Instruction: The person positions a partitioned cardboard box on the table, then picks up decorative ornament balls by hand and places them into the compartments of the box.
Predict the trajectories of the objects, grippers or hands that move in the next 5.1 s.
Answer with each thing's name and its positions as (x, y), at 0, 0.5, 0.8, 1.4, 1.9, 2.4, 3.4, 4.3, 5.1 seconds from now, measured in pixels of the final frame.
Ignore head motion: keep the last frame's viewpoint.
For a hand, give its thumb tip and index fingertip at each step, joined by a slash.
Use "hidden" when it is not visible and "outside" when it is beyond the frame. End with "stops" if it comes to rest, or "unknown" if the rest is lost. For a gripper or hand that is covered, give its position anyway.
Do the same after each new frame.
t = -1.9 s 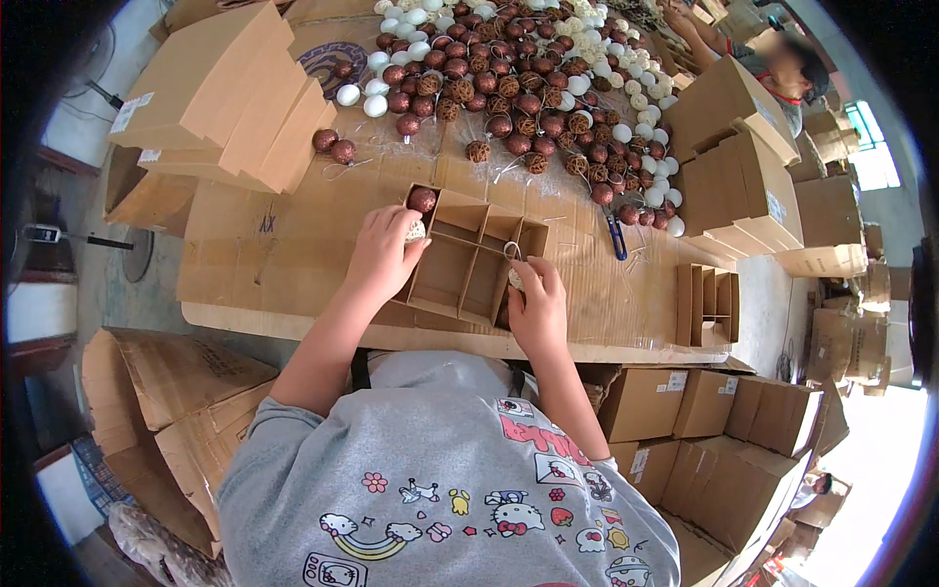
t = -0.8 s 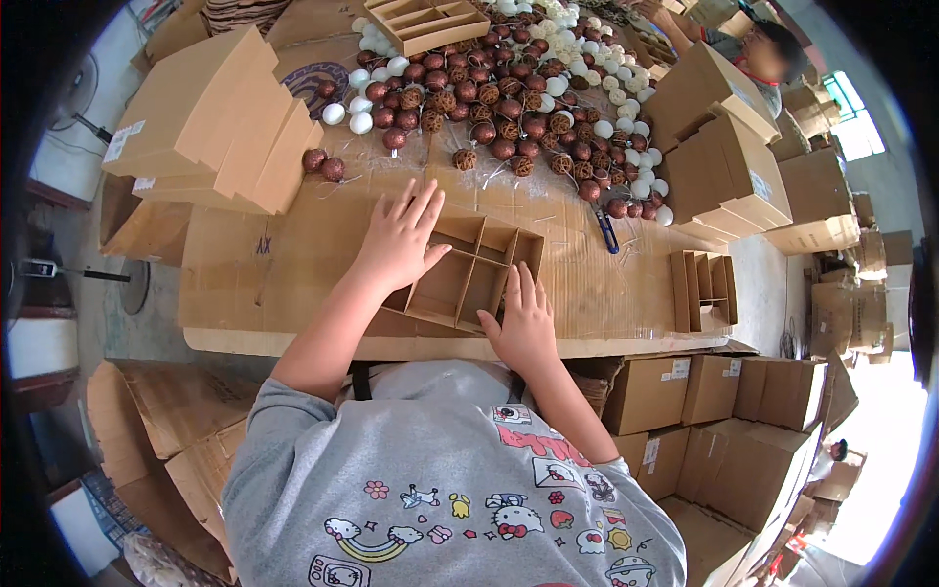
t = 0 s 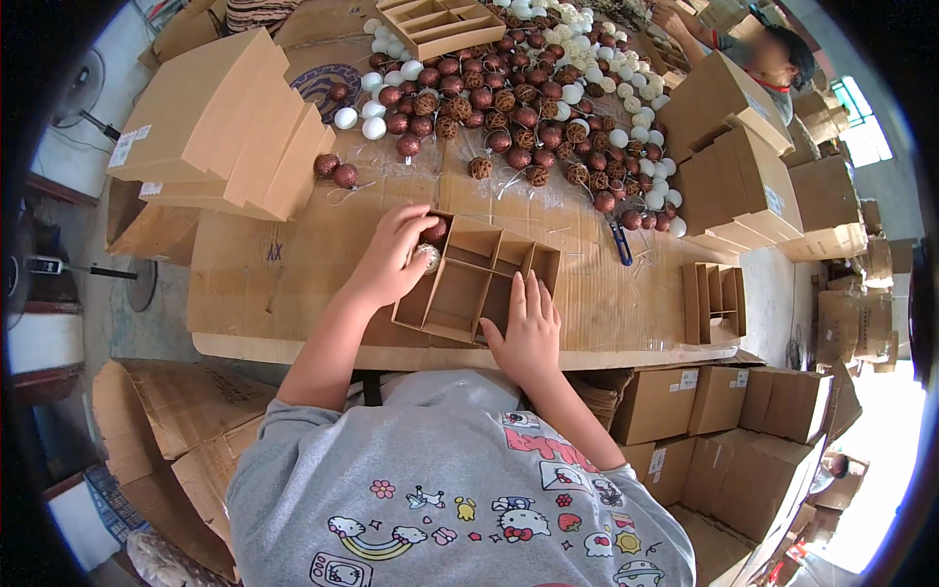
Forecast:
white ornament ball: (374, 128) (374, 128) (374, 128) (374, 128) (374, 128) (381, 176) (406, 301) (395, 305) (420, 281)
white ornament ball: hidden hidden hidden hidden hidden hidden hidden (650, 201) (661, 219)
left hand: (428, 255)/(435, 220) (422, 267)/(430, 241) (431, 270)/(448, 222) (466, 248)/(463, 207) (462, 236)/(450, 207) (382, 129)/(381, 105) (404, 316)/(402, 283) (399, 320)/(397, 285) (425, 294)/(426, 268)
right hand: (484, 320)/(522, 274) (486, 318)/(521, 273) (484, 317)/(522, 273) (484, 322)/(517, 272) (495, 324)/(520, 280) (557, 319)/(568, 299) (663, 228)/(674, 213) (650, 200)/(661, 194) (666, 220)/(671, 208)

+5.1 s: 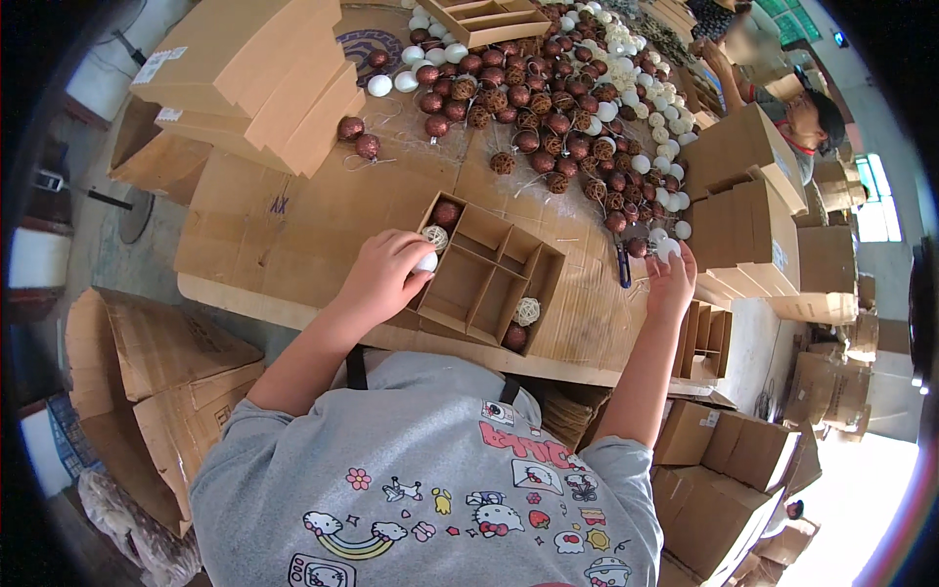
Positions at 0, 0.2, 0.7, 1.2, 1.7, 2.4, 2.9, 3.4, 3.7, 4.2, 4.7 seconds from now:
white ornament ball: (425, 261) (424, 263) (432, 267) (442, 272) stops
white ornament ball: (668, 249) (630, 257) (554, 285) (554, 300) (578, 315) (580, 311) (601, 319) (563, 297) (545, 285) (541, 295) (535, 296)
left hand: (426, 275)/(433, 249) (424, 277)/(428, 253) (454, 292)/(457, 258) (522, 305)/(512, 302) (540, 322)/(531, 322) (514, 334)/(510, 335) (531, 283)/(530, 278) (533, 262)/(531, 259) (514, 246)/(515, 237) (410, 268)/(417, 221) (441, 266)/(453, 224)
right hand: (673, 251)/(679, 241) (640, 263)/(643, 242) (557, 287)/(562, 274) (547, 304)/(567, 290) (573, 315)/(587, 304) (565, 305)/(578, 299) (587, 313)/(604, 304) (536, 301)/(557, 282) (527, 296)/(538, 266) (530, 297)/(535, 280) (525, 304)/(532, 277)

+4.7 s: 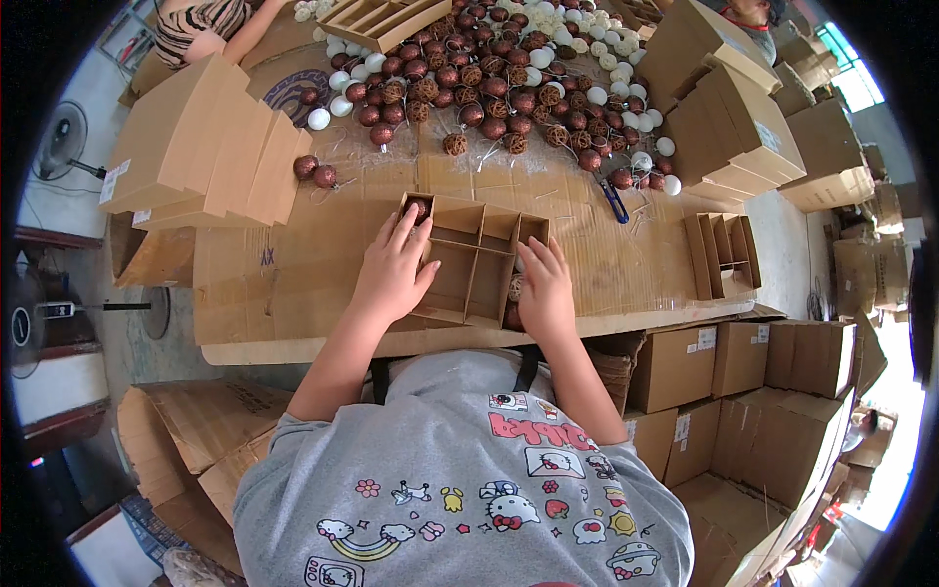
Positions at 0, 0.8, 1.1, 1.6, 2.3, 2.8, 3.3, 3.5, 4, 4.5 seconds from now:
brown glitter ball: (324, 176) (324, 176) (324, 176) (324, 176) (339, 203) (400, 279) (428, 291) (405, 291) (376, 294) (360, 294)
brown glitter ball: (621, 178) (621, 178) (621, 178) (621, 178) (633, 183) (566, 240) (512, 276) (491, 290) stops
left hand: (431, 262)/(427, 219) (447, 277)/(434, 232) (453, 260)/(436, 208) (404, 230)/(391, 192) (352, 215)/(338, 192) (409, 296)/(402, 262) (435, 311)/(434, 270) (412, 309)/(407, 269) (380, 307)/(375, 269) (367, 306)/(358, 272)
right hand: (525, 273)/(523, 245) (495, 282)/(530, 239) (496, 280)/(536, 235) (524, 270)/(540, 241) (623, 192)/(639, 172) (554, 253)/(571, 222) (464, 296)/(465, 291) (471, 288)/(474, 281) (477, 285)/(481, 275) (477, 285)/(479, 274)

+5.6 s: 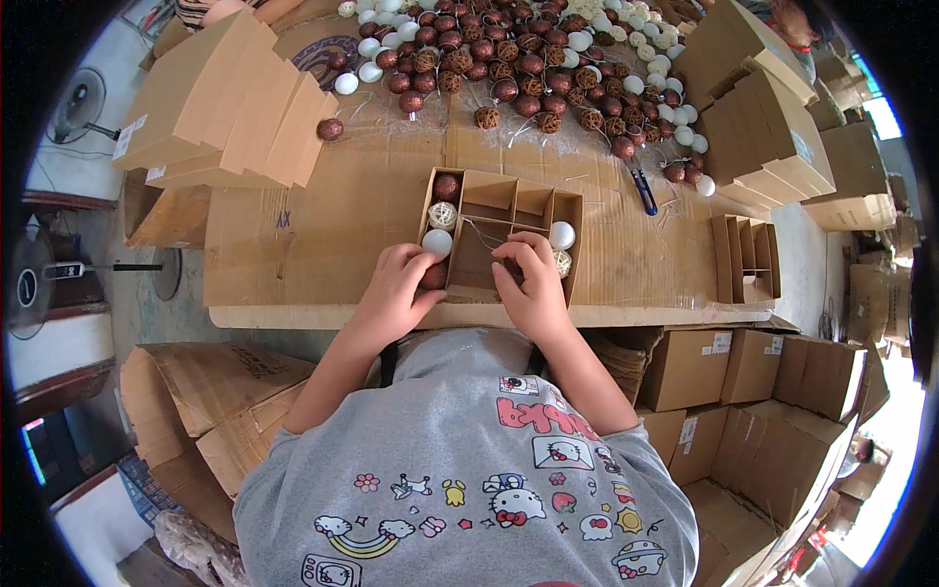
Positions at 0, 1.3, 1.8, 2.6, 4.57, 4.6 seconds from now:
brown glitter ball: (433, 276) (430, 269) (429, 269) (401, 192) (368, 98) (368, 98)
brown glitter ball: (511, 269) (605, 206) (616, 212) hidden (510, 164) (510, 164)
brown woven ball: (487, 117) (487, 117) (487, 117) (487, 117) (409, 263) (406, 262)
brown woven ball: (549, 122) (549, 122) (549, 122) (549, 122) (597, 218) (596, 217)
left hand: (433, 290)/(435, 256) (432, 273)/(419, 236) (433, 277)/(420, 252) (402, 202)/(383, 181) (405, 277)/(400, 244) (403, 277)/(397, 244)
right hand: (497, 268)/(500, 253) (600, 202)/(606, 182) (612, 208)/(619, 189) (565, 207)/(581, 178) (590, 221)/(601, 205) (588, 220)/(600, 204)

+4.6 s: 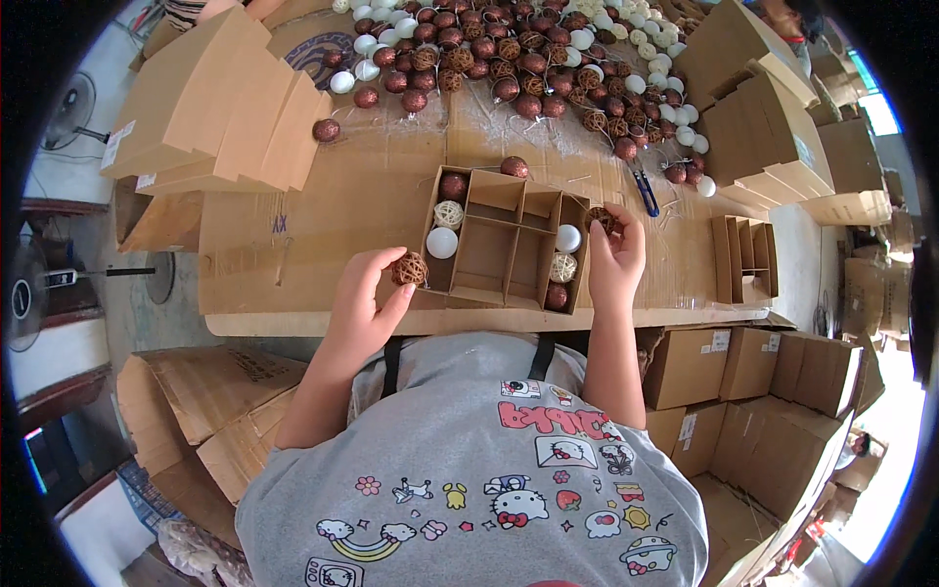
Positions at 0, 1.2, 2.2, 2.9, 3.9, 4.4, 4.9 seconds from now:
partitioned cardboard box: (505, 238) (505, 238) (505, 238) (505, 238) (526, 239) outside outside
cream woven ball: (448, 214) (448, 214) (448, 214) (448, 214) (475, 207) outside hidden
cream woven ball: (563, 267) (563, 267) (563, 267) (563, 267) (587, 276) (585, 43) (545, 6)
white ornament ball: (442, 242) (442, 242) (442, 242) (442, 242) (465, 235) outside outside
white ornament ball: (568, 238) (568, 238) (568, 238) (568, 238) (595, 248) (608, 40) (571, 7)
brown woven ball: (409, 269) (436, 275) (437, 271) (437, 270) (455, 264) hidden hidden
brown woven ball: (602, 222) (600, 224) (570, 208) (571, 207) (602, 218) hidden hidden
left hand: (407, 284)/(401, 250) (433, 286)/(430, 263) (431, 283)/(428, 270) (428, 272)/(427, 242) (435, 254)/(430, 211) (425, 241)/(429, 228) (421, 235)/(427, 234)
right hand: (593, 224)/(604, 208) (589, 222)/(597, 206) (552, 209)/(584, 180) (571, 212)/(588, 196) (609, 240)/(598, 232) (605, 44)/(571, 42) (691, 223)/(691, 217)

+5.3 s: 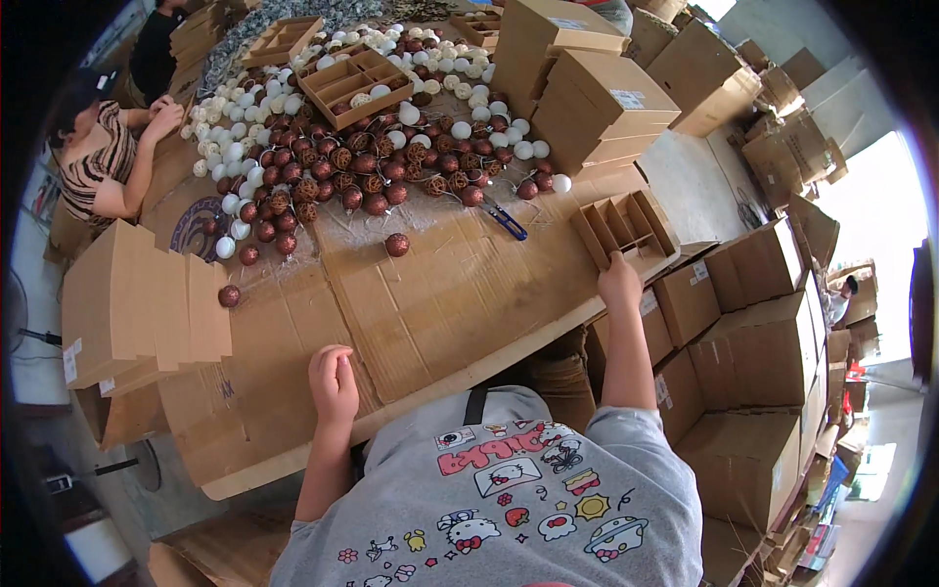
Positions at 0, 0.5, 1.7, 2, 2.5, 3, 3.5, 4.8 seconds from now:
partitioned cardboard box: (627, 235) (428, 339) (395, 359) stops
brown glitter ball: (398, 245) (398, 245) (398, 245) (398, 245) (424, 277) (461, 353) (460, 322) hidden
brown glitter ball: (286, 244) (286, 244) (286, 244) (286, 244) (286, 244) (286, 240) (352, 389) (346, 326)
left hand: (340, 356)/(346, 354) (301, 368)/(304, 355) (324, 359)/(327, 353) (327, 354)/(328, 348) (316, 339)/(316, 334) (294, 249)/(278, 228) (361, 404)/(350, 366) (348, 336)/(339, 305)
right hand: (603, 270)/(612, 259) (537, 335)/(522, 324) (416, 304)/(410, 302) (398, 290)/(390, 280) (422, 286)/(425, 260) (461, 360)/(459, 331) (465, 337)/(446, 320) (463, 382)/(442, 358)

